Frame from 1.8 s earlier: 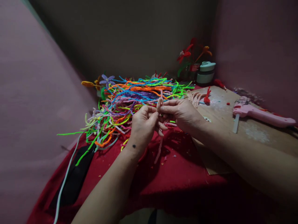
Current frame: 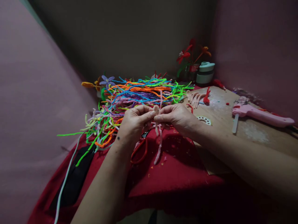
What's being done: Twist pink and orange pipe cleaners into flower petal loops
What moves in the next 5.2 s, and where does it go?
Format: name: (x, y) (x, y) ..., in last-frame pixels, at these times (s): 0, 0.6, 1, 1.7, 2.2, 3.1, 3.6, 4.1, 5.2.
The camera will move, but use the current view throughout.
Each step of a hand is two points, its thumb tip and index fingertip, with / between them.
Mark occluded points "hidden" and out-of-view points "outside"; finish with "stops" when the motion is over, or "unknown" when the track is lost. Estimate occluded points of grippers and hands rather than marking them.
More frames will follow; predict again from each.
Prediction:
pale pink pipe cleaner flower piece: (156, 116) (158, 120) (158, 121) (157, 122) (159, 123) (159, 125) (157, 122) (160, 111) (158, 112)
left hand: (159, 113)/(154, 114) (160, 114)/(159, 114) (159, 111)/(159, 115) (158, 117)/(154, 122) (160, 114)/(157, 118) (159, 112)/(157, 119) (159, 110)/(156, 115) (161, 113)/(157, 118) (162, 112)/(159, 118)
right hand: (153, 119)/(159, 121) (155, 124)/(159, 125) (152, 122)/(160, 124) (155, 125)/(159, 127) (154, 125)/(160, 125) (154, 126)/(164, 126) (155, 120)/(159, 124) (157, 108)/(160, 111) (155, 108)/(160, 115)

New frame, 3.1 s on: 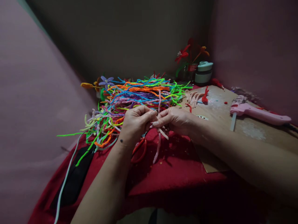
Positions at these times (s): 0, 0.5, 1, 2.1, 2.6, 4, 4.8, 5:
pale pink pipe cleaner flower piece: (157, 124) (156, 121) (158, 111) (156, 111) (158, 111) (153, 113) stops
left hand: (157, 112)/(155, 118) (157, 109)/(155, 115) (159, 113)/(156, 117) (160, 112)/(157, 117) (156, 114)/(157, 116) (155, 110)/(155, 115) (156, 118)/(154, 120) (156, 118)/(155, 120)
right hand: (153, 126)/(162, 125) (153, 120)/(157, 124) (155, 108)/(158, 110) (153, 107)/(158, 114) (158, 113)/(161, 114) (151, 116)/(155, 119) (158, 115)/(154, 117) (157, 116)/(154, 118)

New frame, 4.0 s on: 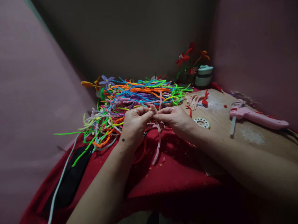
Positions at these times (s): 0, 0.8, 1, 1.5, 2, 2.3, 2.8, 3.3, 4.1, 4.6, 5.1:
pale pink pipe cleaner flower piece: (155, 114) (156, 115) (156, 115) (156, 115) (156, 116) (155, 116) (157, 118) (158, 121) (156, 125) (155, 124) (154, 120)
left hand: (156, 111)/(156, 116) (157, 119)/(155, 121) (157, 119)/(156, 121) (157, 117)/(156, 121) (156, 121)/(158, 121) (156, 121)/(155, 120) (157, 112)/(157, 116) (159, 113)/(157, 119) (157, 115)/(157, 122) (156, 113)/(156, 120) (154, 107)/(154, 119)
right hand: (153, 117)/(156, 120) (158, 116)/(155, 118) (158, 117)/(155, 119) (158, 118)/(156, 119) (154, 122)/(157, 121) (155, 122)/(159, 120) (155, 121)/(160, 120) (154, 121)/(160, 125) (154, 128)/(157, 130) (151, 126)/(157, 131) (152, 126)/(156, 129)

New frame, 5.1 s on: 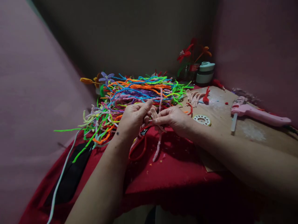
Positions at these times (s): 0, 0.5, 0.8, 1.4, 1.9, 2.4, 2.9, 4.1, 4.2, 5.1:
pale pink pipe cleaner flower piece: (155, 116) (155, 117) (155, 117) (159, 108) (158, 107) (158, 109) (161, 106) (161, 105) stops
left hand: (154, 103)/(155, 115) (157, 109)/(155, 115) (155, 107)/(154, 113) (157, 111)/(155, 116) (158, 114)/(157, 117) (157, 116)/(155, 119) (158, 109)/(158, 113) (161, 111)/(161, 113) (160, 112)/(160, 114) (158, 113)/(160, 111)
right hand: (152, 122)/(156, 126) (151, 123)/(158, 127) (153, 119)/(154, 124) (155, 111)/(158, 112) (156, 112)/(159, 114) (155, 113)/(161, 118) (158, 108)/(162, 110) (159, 107)/(161, 110) (158, 108)/(159, 109) (158, 107)/(158, 109)

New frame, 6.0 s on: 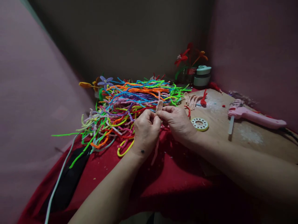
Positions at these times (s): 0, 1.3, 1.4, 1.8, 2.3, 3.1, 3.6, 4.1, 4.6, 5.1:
pale pink pipe cleaner flower piece: (159, 108) (158, 126) (156, 125) (160, 109) (157, 112) (153, 115) stops
left hand: (158, 117)/(158, 121) (154, 113)/(156, 116) (152, 110)/(153, 111) (164, 120)/(163, 121) (157, 112)/(155, 111) (157, 111)/(155, 117) (156, 116)/(154, 118) (156, 117)/(154, 120) (157, 120)/(156, 123) (156, 124)/(159, 125)
right hand: (157, 112)/(159, 117) (152, 125)/(157, 128) (151, 122)/(155, 125) (154, 109)/(158, 113) (154, 115)/(158, 119) (154, 122)/(157, 125) (155, 120)/(157, 123) (156, 121)/(157, 121) (152, 118)/(156, 119) (156, 121)/(158, 122)

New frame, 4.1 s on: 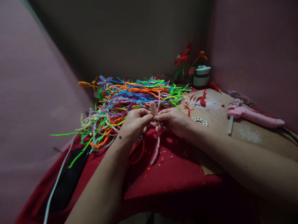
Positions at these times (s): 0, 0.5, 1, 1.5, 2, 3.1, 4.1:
left hand: (156, 116)/(154, 119) (157, 120)/(156, 123) (156, 123)/(159, 124) (156, 124)/(160, 124) (157, 122)/(159, 122) (153, 117)/(152, 116) (155, 118)/(153, 119)

